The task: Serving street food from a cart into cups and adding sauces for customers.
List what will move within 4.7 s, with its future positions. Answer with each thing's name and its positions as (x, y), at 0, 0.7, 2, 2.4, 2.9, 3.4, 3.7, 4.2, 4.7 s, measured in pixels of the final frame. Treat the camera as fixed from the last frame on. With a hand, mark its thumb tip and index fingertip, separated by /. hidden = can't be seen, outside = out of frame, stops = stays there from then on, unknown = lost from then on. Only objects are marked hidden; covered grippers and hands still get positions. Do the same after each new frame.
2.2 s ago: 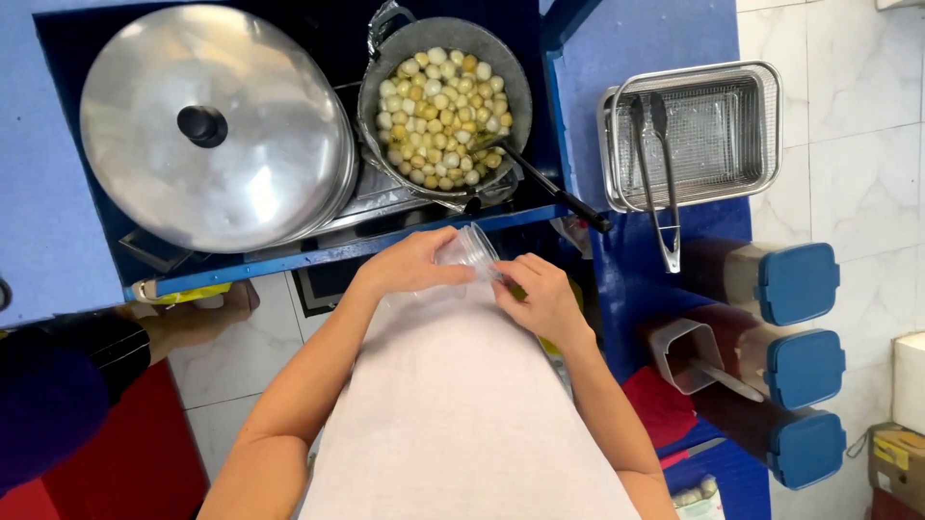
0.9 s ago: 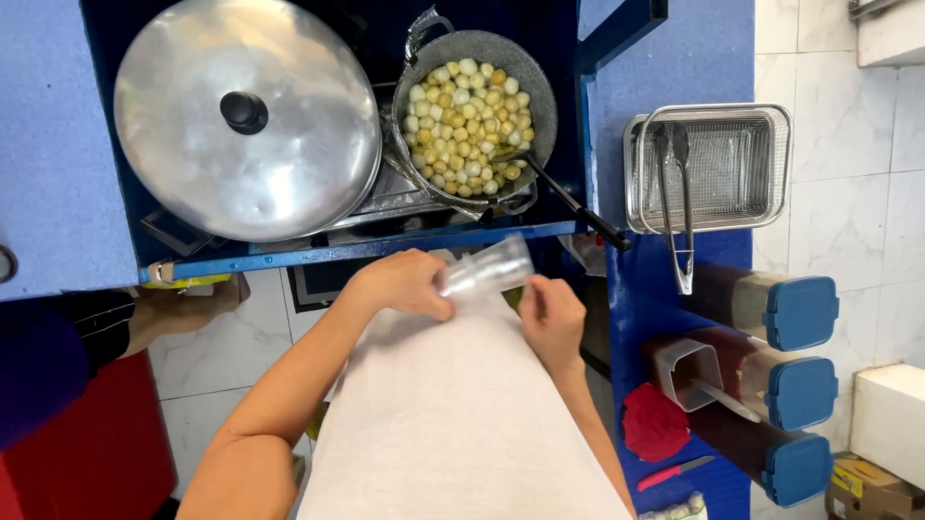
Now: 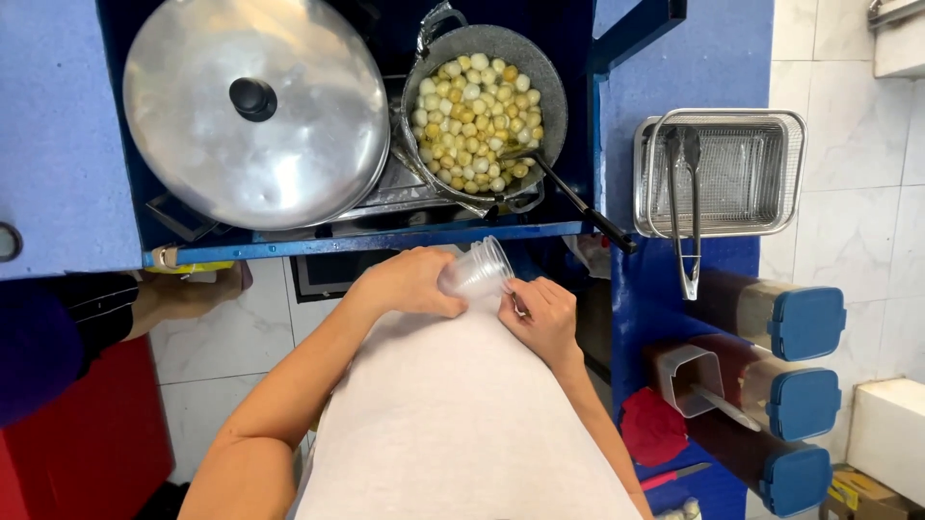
metal tongs: (684, 209) (684, 209) (681, 195) (722, 208) (499, 115) (512, 114) (514, 127) (512, 140) (512, 139)
clear plastic cup: (483, 267) (495, 257) (405, 204) (384, 187) (389, 177) (422, 163) stops
short stack of clear plastic cups: (467, 274) (474, 264) (409, 227) (391, 207) (390, 186) (423, 168) stops
left hand: (468, 311)/(452, 279) (486, 308)/(473, 224) (433, 231)/(402, 171) (416, 204)/(376, 155) (419, 191)/(372, 149) (452, 174)/(409, 142) (446, 173)/(410, 144) stops
right hand: (506, 291)/(505, 291) (511, 284)/(515, 281) (658, 257)/(711, 232) (648, 243)/(664, 242) (516, 140)/(530, 141) (533, 148)/(553, 137) (534, 170)/(554, 163) (524, 170)/(544, 159) (527, 180)/(549, 172)

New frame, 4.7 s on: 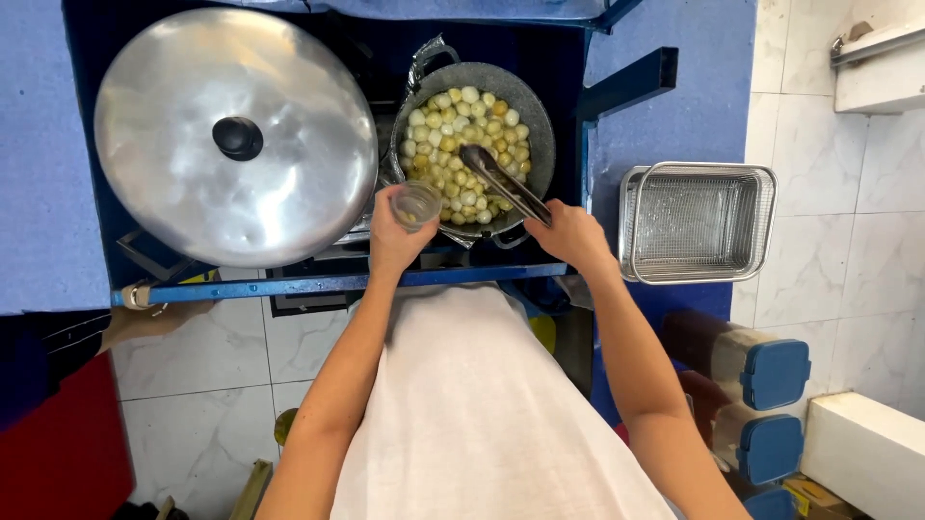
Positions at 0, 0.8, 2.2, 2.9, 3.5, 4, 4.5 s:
metal tongs: (509, 186) (503, 184) (493, 172) (501, 190) (504, 209) (505, 209) (499, 198)
right hand: (521, 225)/(542, 215) (515, 217)/(537, 208) (506, 208)/(526, 198) (514, 221)/(533, 214) (518, 256)/(530, 241) (524, 249)/(543, 229) (521, 223)/(532, 219)

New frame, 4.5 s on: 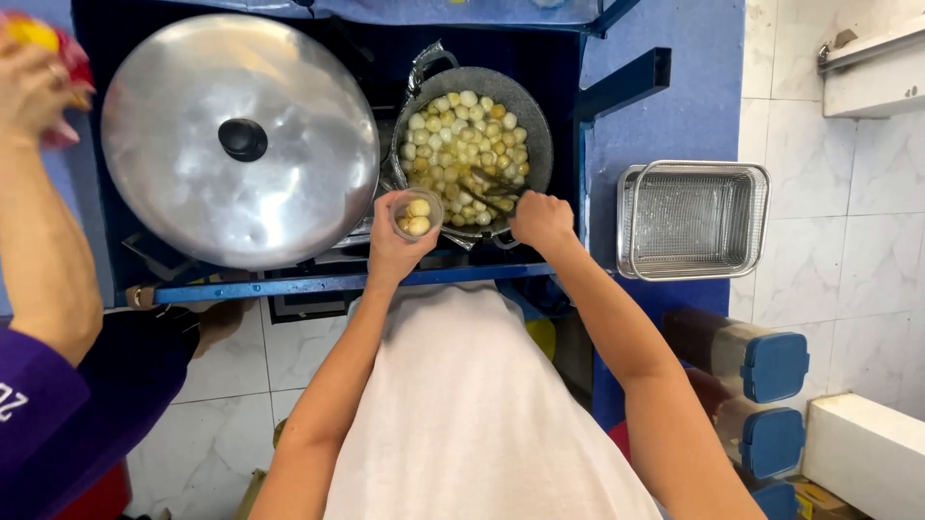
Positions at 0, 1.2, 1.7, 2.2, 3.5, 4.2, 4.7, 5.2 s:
metal tongs: (500, 198) (502, 189) (507, 177) (497, 182) (538, 193) (516, 180) (503, 194) (499, 230)
clear plastic cup: (416, 214) (405, 218) (407, 220) (410, 216) (448, 193) (434, 207) (435, 208) (420, 215)
short stack of clear plastic cups: (416, 220) (405, 224) (408, 226) (410, 221) (448, 199) (434, 214) (434, 214) (419, 221)
left hand: (442, 225)/(405, 194) (430, 230)/(395, 200) (431, 232)/(396, 202) (435, 230)/(401, 197) (475, 212)/(441, 168) (461, 226)/(428, 181) (462, 228)/(430, 182) (440, 232)/(416, 197)
right hand: (522, 223)/(533, 219) (526, 217)/(537, 213) (532, 207)/(545, 200) (515, 215)/(532, 206) (537, 251)/(550, 236) (511, 235)/(529, 225) (501, 240)/(517, 233) (507, 236)/(484, 244)

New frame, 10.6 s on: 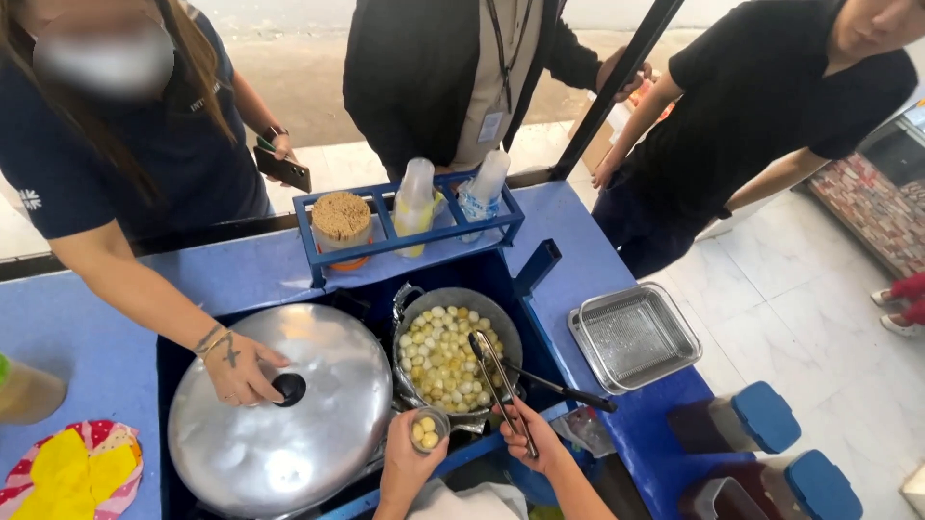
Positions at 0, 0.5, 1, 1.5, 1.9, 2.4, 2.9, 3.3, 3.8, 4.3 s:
metal tongs: (502, 390) (517, 358) (508, 378) (518, 360) (515, 327) (496, 337) (497, 365) (522, 375) (508, 361) (484, 365)
clear plastic cup: (426, 430) (432, 435) (436, 436) (437, 427) (444, 403) (468, 395) (464, 385) (473, 371) (482, 346) (570, 381)
short stack of clear plastic cups: (426, 436) (429, 441) (430, 441) (429, 438) (433, 425) (452, 426) (446, 416) (447, 398) (456, 376) (514, 420)
left hand: (444, 440)/(420, 413) (447, 444)/(423, 417) (447, 442)/(424, 417) (445, 439)/(420, 414) (450, 421)/(417, 405) (469, 422)/(435, 406) (456, 404)/(423, 391) (467, 393)/(429, 376) (473, 371)/(433, 341) (546, 433)/(521, 389)
right hand: (514, 398)/(492, 410) (515, 401)/(521, 395) (512, 418)/(520, 407) (525, 386)/(533, 377) (524, 347)/(536, 345) (516, 352)/(524, 346) (517, 385)/(524, 373) (561, 401)/(553, 379) (533, 391)/(538, 375) (518, 438)/(521, 373)

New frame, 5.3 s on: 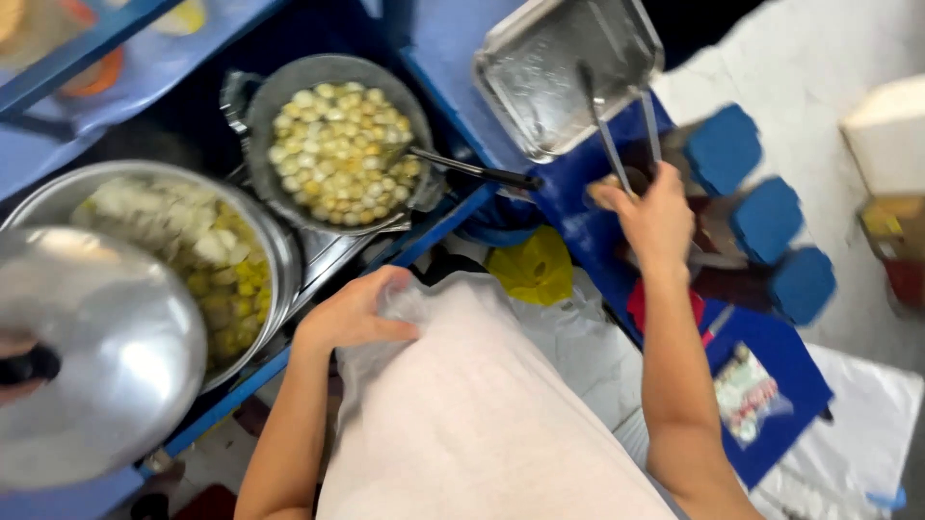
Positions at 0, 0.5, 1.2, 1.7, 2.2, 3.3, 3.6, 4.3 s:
metal tongs: (624, 137) (413, 140) (394, 182) (382, 149) (382, 165) (389, 183) (393, 119) (387, 127)
clear plastic cup: (610, 192) (549, 204) stops
short stack of clear plastic cups: (403, 303) (382, 302) (324, 226) (319, 242) (320, 238) (324, 238) (320, 241) (313, 237)
left hand: (421, 336)/(410, 280) (412, 330)/(377, 276) (355, 223)/(305, 207) (343, 239)/(297, 227) (347, 237)/(302, 226) (352, 236)/(306, 224) (346, 240)/(298, 230) (345, 235)/(291, 224)
right hand: (597, 189)/(654, 170) (445, 153)/(453, 135) (433, 198)/(435, 158) (417, 153)/(415, 146) (430, 180)/(419, 150) (425, 199)/(432, 160) (427, 122)/(431, 105) (425, 149)/(429, 121)

